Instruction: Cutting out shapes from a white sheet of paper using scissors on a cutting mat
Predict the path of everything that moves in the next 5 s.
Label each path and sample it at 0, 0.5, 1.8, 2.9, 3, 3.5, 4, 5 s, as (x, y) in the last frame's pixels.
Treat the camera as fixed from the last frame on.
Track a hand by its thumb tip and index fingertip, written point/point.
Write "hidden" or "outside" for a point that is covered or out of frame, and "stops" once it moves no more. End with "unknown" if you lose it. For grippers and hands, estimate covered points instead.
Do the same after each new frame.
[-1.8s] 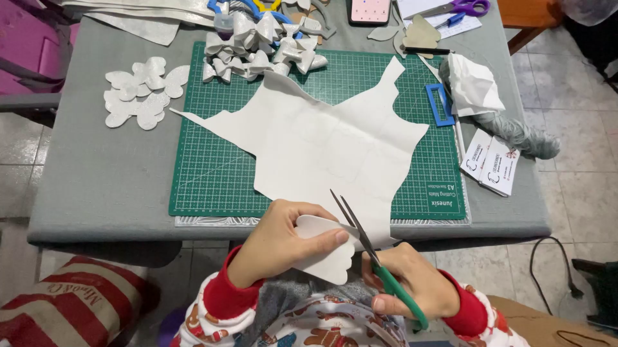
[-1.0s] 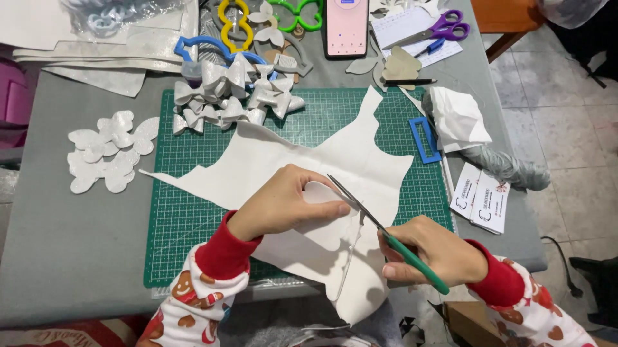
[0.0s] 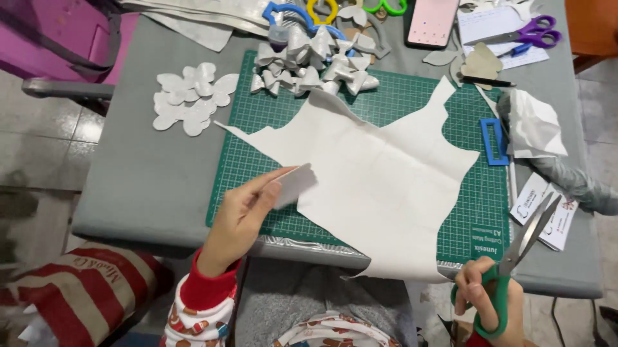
green-handled scissors: (504, 270) (502, 283) (389, 316) (577, 24) outside (472, 134) (503, 177) (506, 299)
large white sheet: (375, 178) (375, 178) (375, 178) (375, 178) (375, 178) (375, 178) (381, 212) (360, 252)
scalloped white rectangular cutout: (293, 185) (218, 200) stops
left hand: (276, 190)/(293, 168) (234, 249)/(224, 210) (340, 305)/(344, 315) (316, 318)/(329, 296) (320, 308)/(328, 289) (351, 295)/(347, 268) (373, 310)/(350, 316) (297, 270)/(287, 265)
right hand: (470, 277)/(467, 286) (463, 290)/(469, 302) outside/(395, 333) unknown

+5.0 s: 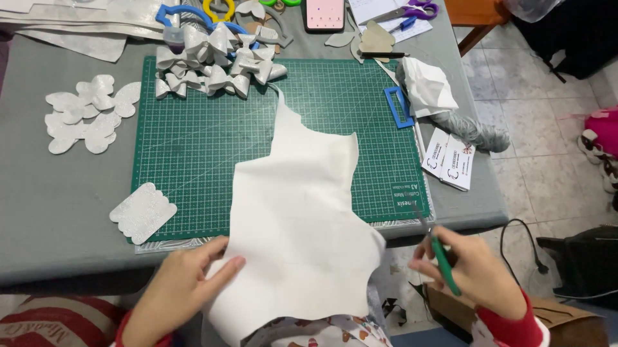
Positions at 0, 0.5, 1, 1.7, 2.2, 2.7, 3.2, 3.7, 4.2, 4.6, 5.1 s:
green-handled scissors: (435, 245) (389, 183) (420, 240) (422, 246) (394, 321) (368, 303) (367, 294) stops
large white sheet: (295, 231) (289, 220) (304, 207) (297, 208) (293, 206) (300, 211) stops
left hand: (241, 265)/(232, 264) (233, 216)/(217, 216) (258, 162)/(253, 156) (356, 257)/(375, 250) (354, 252)/(352, 240) (357, 258)/(351, 246) (360, 261)/(355, 278) (356, 263)/(352, 277) (356, 260)/(349, 282) (355, 261)/(354, 262) (354, 261)/(352, 256)
right hand: (410, 267)/(435, 262) (363, 205)/(387, 204) (383, 244)/(407, 253) (385, 249)/(409, 259) (384, 342)/(386, 343) (363, 322)/(361, 323) (358, 314)/(355, 317) (357, 315)/(356, 319) (358, 318)/(354, 319) (359, 318)/(358, 320) (356, 316)/(360, 322)

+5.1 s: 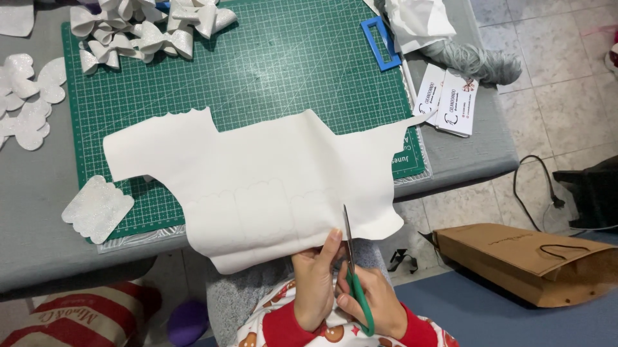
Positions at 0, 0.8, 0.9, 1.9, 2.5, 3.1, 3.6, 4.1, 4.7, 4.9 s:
large white sheet: (270, 187) (273, 189) (273, 189) (271, 192) (277, 194) (276, 193) (279, 196) (279, 196) (284, 196) (284, 196)
left hand: (337, 233)/(335, 227) (339, 233)/(337, 240) (339, 233)/(334, 253) (335, 233)/(331, 223) (335, 234)/(325, 218) (335, 236)/(328, 220) (338, 239)/(330, 223) (335, 238)/(331, 226) (340, 240)/(339, 250) (340, 240)/(338, 239)
right hand: (338, 294)/(348, 295) (339, 292)/(348, 294) (337, 292)/(350, 294) (333, 290)/(345, 293) (336, 289)/(347, 293) (335, 292)/(345, 294) (338, 284)/(352, 290) (336, 286)/(347, 292) (342, 281)/(352, 285) (341, 282)/(354, 287)

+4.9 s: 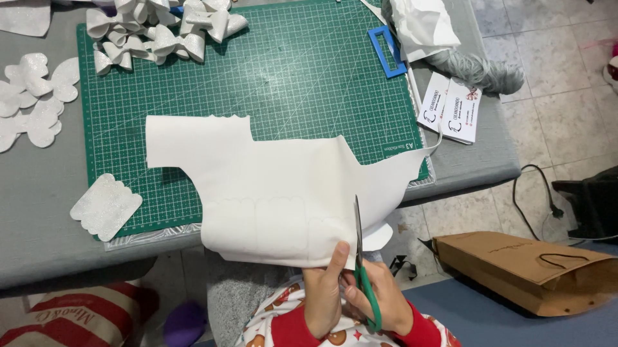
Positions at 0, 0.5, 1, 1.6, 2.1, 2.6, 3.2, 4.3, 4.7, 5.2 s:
green-handled scissors: (359, 262) (355, 269) (356, 269) (358, 267) (361, 265) (362, 264) (364, 272) (368, 275) (374, 278) (368, 277)
large white sheet: (290, 199) (286, 194) (289, 191) (292, 193) (292, 195) (291, 195) (296, 191) (299, 188) stops
left hand: (344, 244)/(342, 242) (335, 245)/(315, 227) (335, 244)/(332, 231) (339, 238)/(336, 254) (342, 243)/(329, 222) (340, 243)/(323, 220) (337, 249)/(324, 225) (335, 250)/(323, 221) (335, 255)/(324, 225) (333, 257)/(321, 223)
right hand: (345, 285)/(358, 290) (340, 294)/(352, 298) (341, 294)/(349, 296) (344, 290)/(346, 293) (349, 287)/(326, 255) (349, 289)/(347, 296) (353, 299)/(357, 299) (365, 305)/(368, 303) (374, 309)/(381, 307) (377, 312)/(372, 304)

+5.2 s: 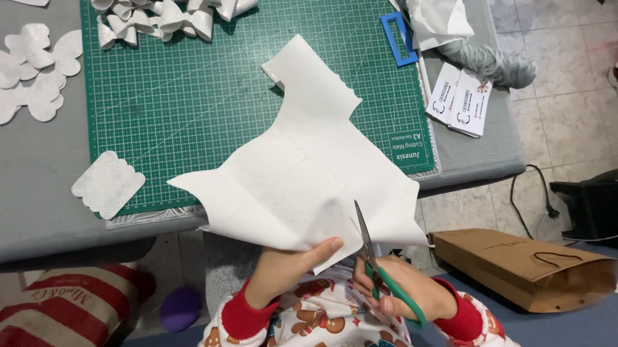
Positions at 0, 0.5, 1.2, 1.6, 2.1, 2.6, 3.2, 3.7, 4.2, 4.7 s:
green-handled scissors: (374, 264) (379, 268) (382, 260) (383, 256) (375, 263) (368, 261) (369, 262) (366, 267) (368, 267) (374, 278)
large white sheet: (309, 173) (313, 169) (313, 171) (314, 172) (309, 174) (318, 176) (312, 181) (314, 181) (312, 181) (319, 187)
left hand: (338, 244)/(326, 210) (334, 244)/(322, 246) (330, 248)/(328, 244) (328, 247)/(329, 216) (341, 248)/(332, 225) (351, 242)/(345, 283) (351, 246)/(345, 283) (337, 248)/(328, 222) (335, 251)/(324, 220) (330, 250)/(320, 211)
right hand: (383, 298)/(376, 292) (385, 300)/(388, 292) (394, 299)/(412, 274) (399, 295)/(412, 266) (388, 301)/(387, 291) (361, 288)/(334, 247) (360, 286)/(338, 240) (363, 297)/(361, 296) (369, 299)/(363, 295) (374, 312)/(380, 302)

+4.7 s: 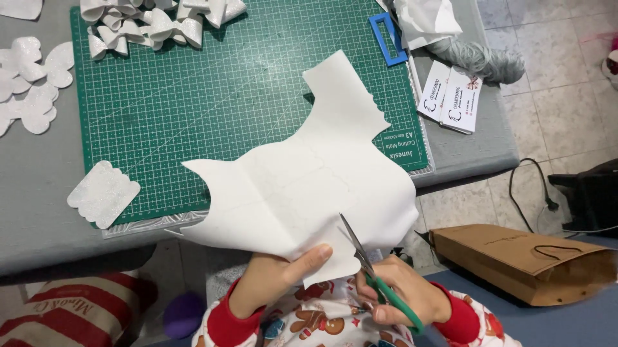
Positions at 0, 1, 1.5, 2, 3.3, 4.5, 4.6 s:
green-handled scissors: (371, 276) (380, 261) (361, 271) (359, 268) (364, 268) (377, 263) (377, 261)
left hand: (326, 250)/(316, 212) (315, 243)/(306, 216) (325, 252)/(318, 227) (330, 250)/(311, 216) (323, 251)/(312, 216) (313, 257)/(311, 223) (312, 254)/(305, 212)
right hand: (371, 310)/(378, 299) (391, 300)/(401, 281) (372, 301)/(355, 300) (366, 294)/(333, 248) (370, 304)/(370, 301) (387, 303)/(409, 272) (386, 301)/(410, 270)

